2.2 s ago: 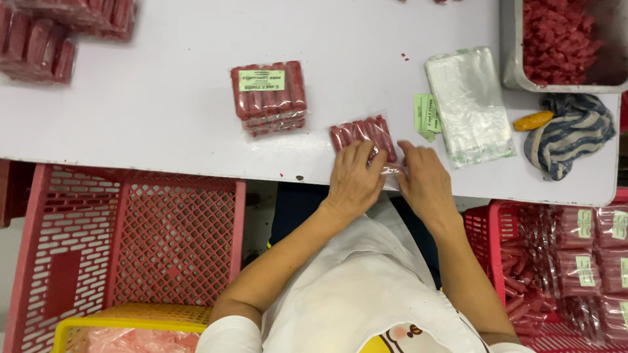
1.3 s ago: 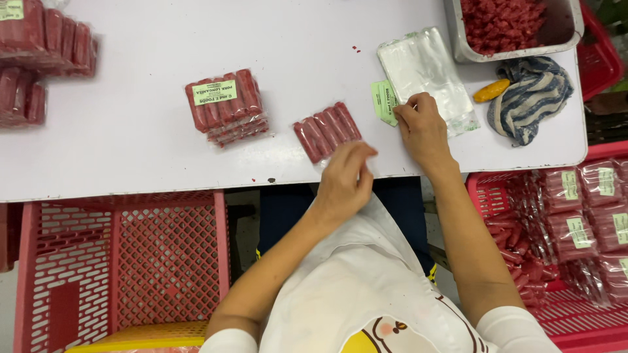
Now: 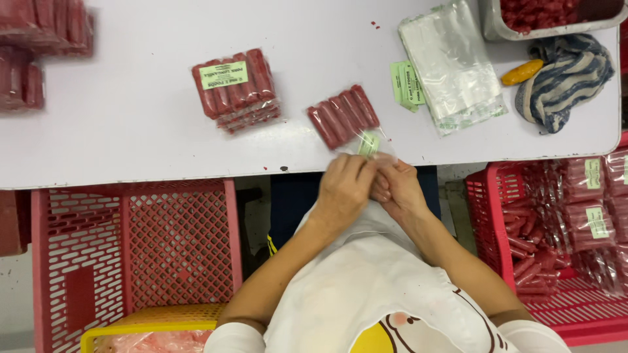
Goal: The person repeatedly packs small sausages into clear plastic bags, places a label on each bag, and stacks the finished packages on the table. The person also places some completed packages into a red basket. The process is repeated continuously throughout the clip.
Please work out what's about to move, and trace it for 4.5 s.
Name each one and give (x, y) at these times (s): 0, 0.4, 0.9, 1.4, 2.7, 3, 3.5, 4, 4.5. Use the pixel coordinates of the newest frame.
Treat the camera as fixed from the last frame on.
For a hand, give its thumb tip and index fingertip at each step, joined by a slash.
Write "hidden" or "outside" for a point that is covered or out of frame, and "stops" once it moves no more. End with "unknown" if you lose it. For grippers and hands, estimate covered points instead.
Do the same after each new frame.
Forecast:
clear bag of red sausages: (344, 120) (353, 131) (349, 133) (360, 153) (329, 140) (262, 109) (217, 84) (96, 84) (23, 58)
green paper label: (368, 145) (361, 136) (359, 141) (358, 147) hidden (258, 107) (210, 78) (83, 74) (10, 49)
stack of sausage packages: (237, 91) (237, 91) (237, 91) (237, 91) (237, 91) (237, 91) (242, 105) (120, 109) (42, 78)
left hand: (374, 169)/(375, 166) (350, 150)/(353, 141) (392, 138)/(391, 129) (371, 110)/(360, 97) (307, 152)/(305, 131) (232, 123)/(203, 93) (176, 111)/(186, 101) (72, 126)/(69, 123) (47, 77)/(39, 90)
right hand: (372, 159)/(374, 169) (366, 140)/(367, 154) (378, 205)/(373, 173) (383, 135)/(402, 101) (353, 142)/(354, 108) (301, 107)/(304, 63) (237, 67)/(258, 59) (107, 72)/(157, 63) (90, 84)/(105, 71)

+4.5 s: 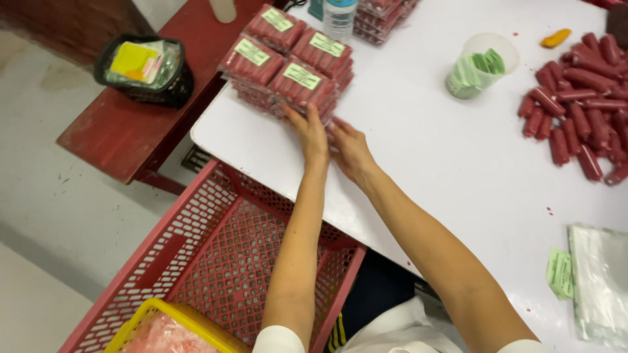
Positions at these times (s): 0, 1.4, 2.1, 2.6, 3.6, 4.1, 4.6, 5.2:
clear bag of red sausages: (301, 83) hidden hidden hidden hidden hidden hidden (329, 105)
green paper label: (301, 76) hidden hidden hidden hidden hidden hidden (327, 95)
stack of sausage packages: (306, 102) (296, 112) stops
clear plastic bag: hidden outside outside outside (524, 250) (531, 252) (542, 246) (486, 230)
handful of red sausages: hidden hidden hidden hidden hidden hidden outside (556, 292)
left hand: (308, 103)/(284, 102) outside outside unknown
right hand: (330, 122)/(335, 118) outside outside outside outside outside outside (552, 317)/(576, 309)

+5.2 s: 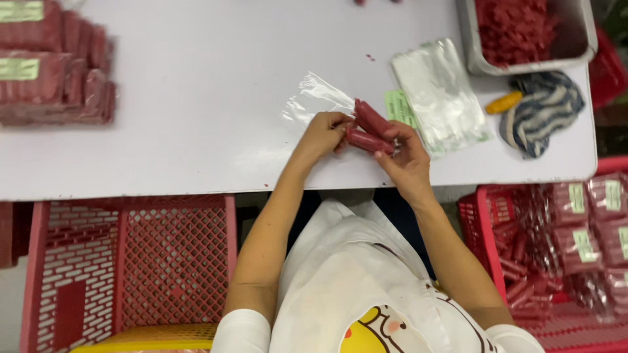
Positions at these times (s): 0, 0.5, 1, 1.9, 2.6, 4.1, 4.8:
clear plastic bag: (319, 106) (324, 117) (342, 133) (357, 145) (355, 153) (355, 151) (345, 148)
handful of red sausages: (371, 129) (368, 142) (357, 136) (355, 144) (338, 147) (347, 151) (343, 147)
single red sausage: hidden hidden hidden hidden hidden (412, 175) (344, 151)
left hand: (349, 127)/(354, 124) (365, 134)/(366, 126) (391, 155)/(391, 149) (334, 145)/(331, 138) (325, 142)/(322, 137) (323, 146)/(325, 132) (323, 145)/(323, 129)
right hand: (377, 153)/(391, 134) (361, 151)/(369, 136) (382, 166)/(382, 150) (376, 153)/(366, 134) (414, 173)/(404, 164) (406, 178)/(411, 164) (356, 162)/(356, 159)

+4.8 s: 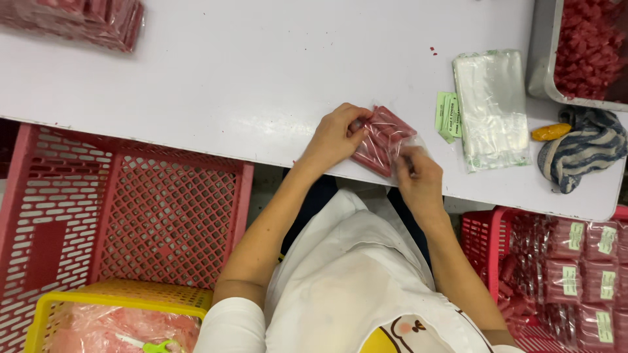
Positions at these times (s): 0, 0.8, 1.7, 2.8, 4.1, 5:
clear plastic bag: (385, 142) (369, 139) (379, 140) (379, 137) (384, 141) (393, 154)
handful of red sausages: (381, 140) (368, 133) (377, 134) (379, 133) (380, 132) (388, 141)
single red sausage: (381, 144) (368, 132) (377, 134) (379, 133) (379, 133) hidden
green paper label: hidden hidden hidden (452, 164) (407, 178) (402, 144)
left hand: (368, 134)/(372, 117) (392, 163)/(395, 156) (379, 193)/(380, 183) (453, 156)/(436, 125) (409, 190)/(408, 187) (399, 152)/(393, 148)
right hand: (397, 159)/(397, 156) (407, 178)/(406, 173) (387, 179)/(398, 138) (458, 173)/(457, 169) (411, 178)/(412, 190) (462, 170)/(456, 165)

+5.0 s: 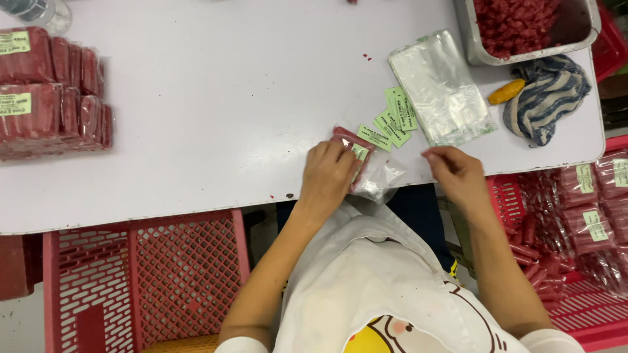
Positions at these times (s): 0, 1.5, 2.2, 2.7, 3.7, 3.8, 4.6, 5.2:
clear plastic bag: (359, 162) (323, 192) (314, 160) (226, 153) stops
handful of red sausages: (350, 152) (321, 188) (314, 160) (226, 153) stops
green paper label: (359, 153) hidden hidden (219, 144) stops
clear plastic bag: hidden hidden hidden hidden (465, 88) (468, 91) (522, 111) (433, 136)
left hand: (360, 161)/(353, 159) (306, 216)/(307, 215) (303, 175)/(293, 153) (315, 133)/(308, 125) (463, 120)/(461, 132) (464, 126)/(465, 133) (516, 154)/(522, 154) (416, 142)/(428, 145)
right hand: (424, 159)/(417, 155) (346, 203)/(345, 202) (322, 172)/(320, 146) (465, 203)/(461, 195) (524, 225)/(524, 221) (507, 223)/(506, 220) (491, 213)/(489, 206) (537, 252)/(520, 239)

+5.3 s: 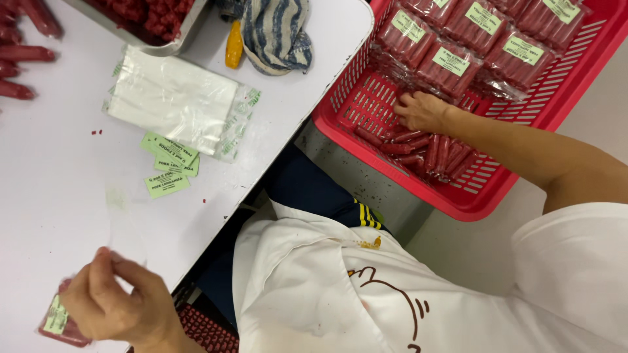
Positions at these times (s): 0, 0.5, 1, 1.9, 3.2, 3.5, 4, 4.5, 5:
clear plastic bag: (128, 211) (116, 205) (94, 219) (94, 210) (138, 257) (154, 246) (156, 237) (160, 233) (181, 223)
handful of red sausages: hidden hidden hidden (176, 229) (149, 245) (156, 243) (157, 236) (158, 233) (169, 231)
left hand: (95, 254)/(98, 254) (150, 217)/(152, 213) (149, 218)/(152, 222) (151, 202)/(151, 198) (186, 237)/(176, 227) (146, 254)/(141, 248) (143, 247)/(139, 243) (161, 236)/(150, 240) (160, 239)/(146, 246)
right hand: (423, 122)/(405, 121) (400, 104)/(404, 104) (394, 133)/(397, 128) (196, 235)/(179, 208) (184, 253)/(176, 247) (163, 253)/(170, 240) (170, 241)/(162, 235) (180, 248)/(161, 238) (412, 126)/(401, 119)

